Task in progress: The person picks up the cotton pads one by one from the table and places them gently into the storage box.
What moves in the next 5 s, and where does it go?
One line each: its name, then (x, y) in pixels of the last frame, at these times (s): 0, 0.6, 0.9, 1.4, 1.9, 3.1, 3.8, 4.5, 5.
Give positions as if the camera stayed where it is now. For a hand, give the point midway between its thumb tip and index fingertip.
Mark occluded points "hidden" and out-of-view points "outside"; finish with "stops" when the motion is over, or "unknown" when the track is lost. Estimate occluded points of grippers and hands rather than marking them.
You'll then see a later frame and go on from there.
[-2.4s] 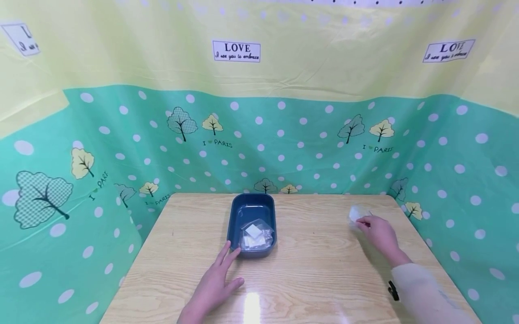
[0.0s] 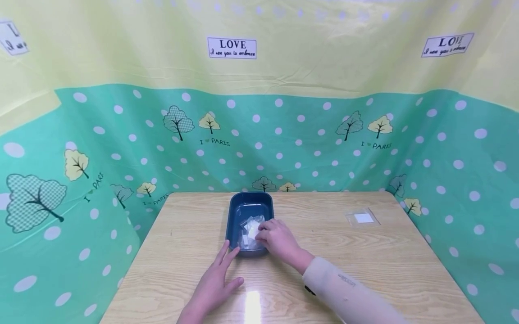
white cotton pad in clear wrapper: (364, 218) (364, 218) (364, 218) (364, 218) (364, 218) (360, 216) (358, 220) (334, 214) (286, 214)
right hand: (254, 242) (258, 239) (253, 245) (284, 238) (360, 218) (356, 222) (354, 232) (332, 224) (284, 225)

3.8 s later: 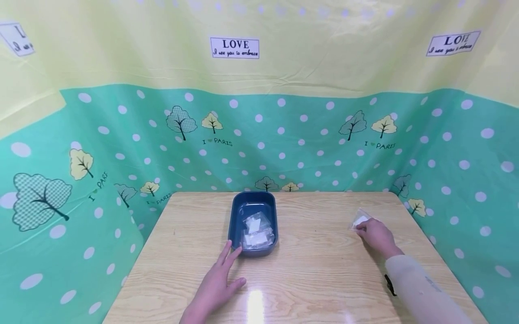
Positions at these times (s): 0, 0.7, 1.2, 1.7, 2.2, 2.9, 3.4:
white cotton pad in clear wrapper: (361, 221) (336, 214) (288, 214) (270, 226) (257, 225) (252, 220) (252, 220)
right hand: (357, 232) (334, 224) (286, 226) (266, 241) (254, 237) (251, 232) (251, 233)

